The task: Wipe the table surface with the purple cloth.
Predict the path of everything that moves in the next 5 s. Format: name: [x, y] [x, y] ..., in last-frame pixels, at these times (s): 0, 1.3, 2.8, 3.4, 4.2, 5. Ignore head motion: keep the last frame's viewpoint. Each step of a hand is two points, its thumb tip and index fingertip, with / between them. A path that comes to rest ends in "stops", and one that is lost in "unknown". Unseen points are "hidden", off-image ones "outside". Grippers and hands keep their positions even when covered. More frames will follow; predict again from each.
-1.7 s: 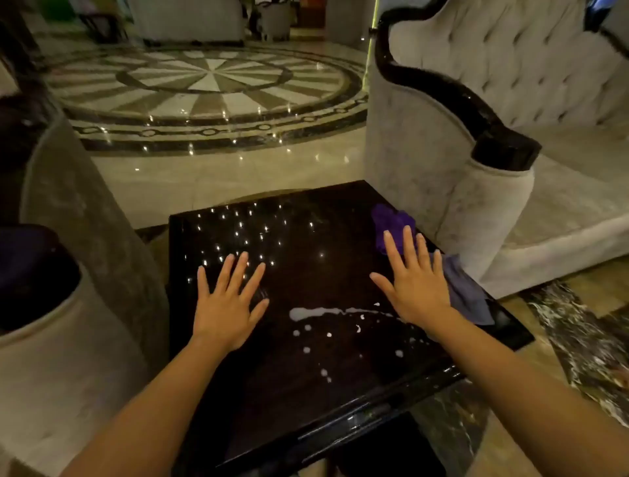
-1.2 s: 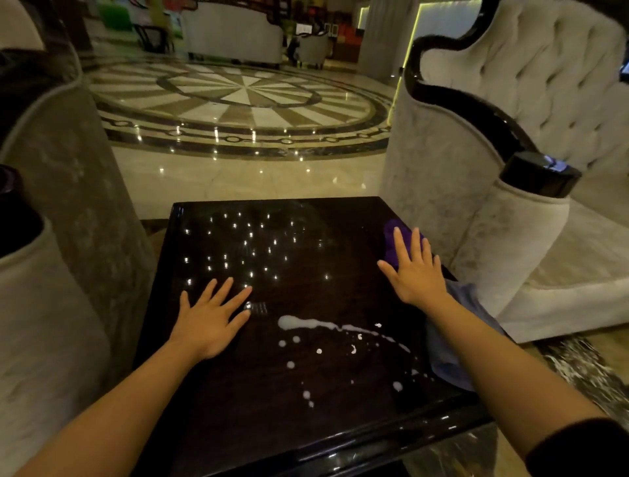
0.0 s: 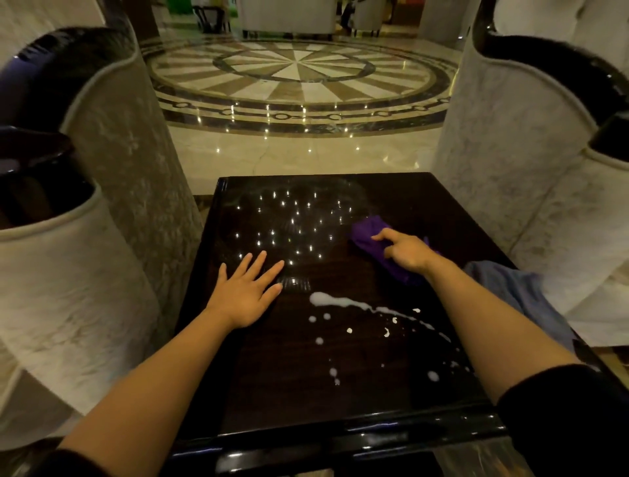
purple cloth: [381, 244] [313, 466] [422, 314] [359, 397] outside outside
left hand: [279, 283]/[279, 257] [275, 316]/[269, 284] [276, 315]/[270, 283] [275, 315]/[270, 284] [255, 344]/[260, 301] outside
right hand: [385, 253]/[370, 238] [317, 462]/[304, 445] [417, 317]/[406, 296] [357, 400]/[340, 375] [370, 459]/[349, 434] [400, 449]/[374, 425]

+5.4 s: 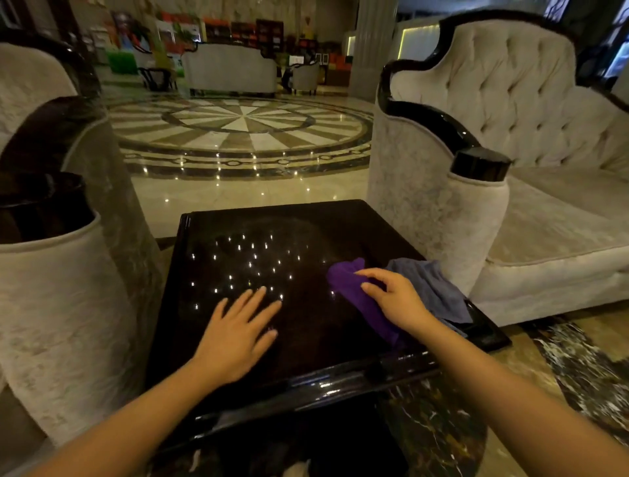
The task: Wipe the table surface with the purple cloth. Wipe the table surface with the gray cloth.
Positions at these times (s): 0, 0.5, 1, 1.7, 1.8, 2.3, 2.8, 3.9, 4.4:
purple cloth: [362, 295] [380, 230] [378, 233] [388, 239] stops
gray cloth: [434, 290] [434, 290] [434, 290] [423, 295] [425, 295] [411, 295] [345, 317] [345, 263] [312, 264]
left hand: [278, 325]/[277, 295] [239, 291]/[234, 273] stops
right hand: [360, 280]/[352, 269] [380, 221]/[382, 218] [385, 229]/[387, 222] [396, 278]/[402, 260] [394, 282]/[402, 263] [387, 285]/[387, 270] [316, 326]/[305, 304] [333, 260]/[340, 242] [297, 271]/[299, 251]

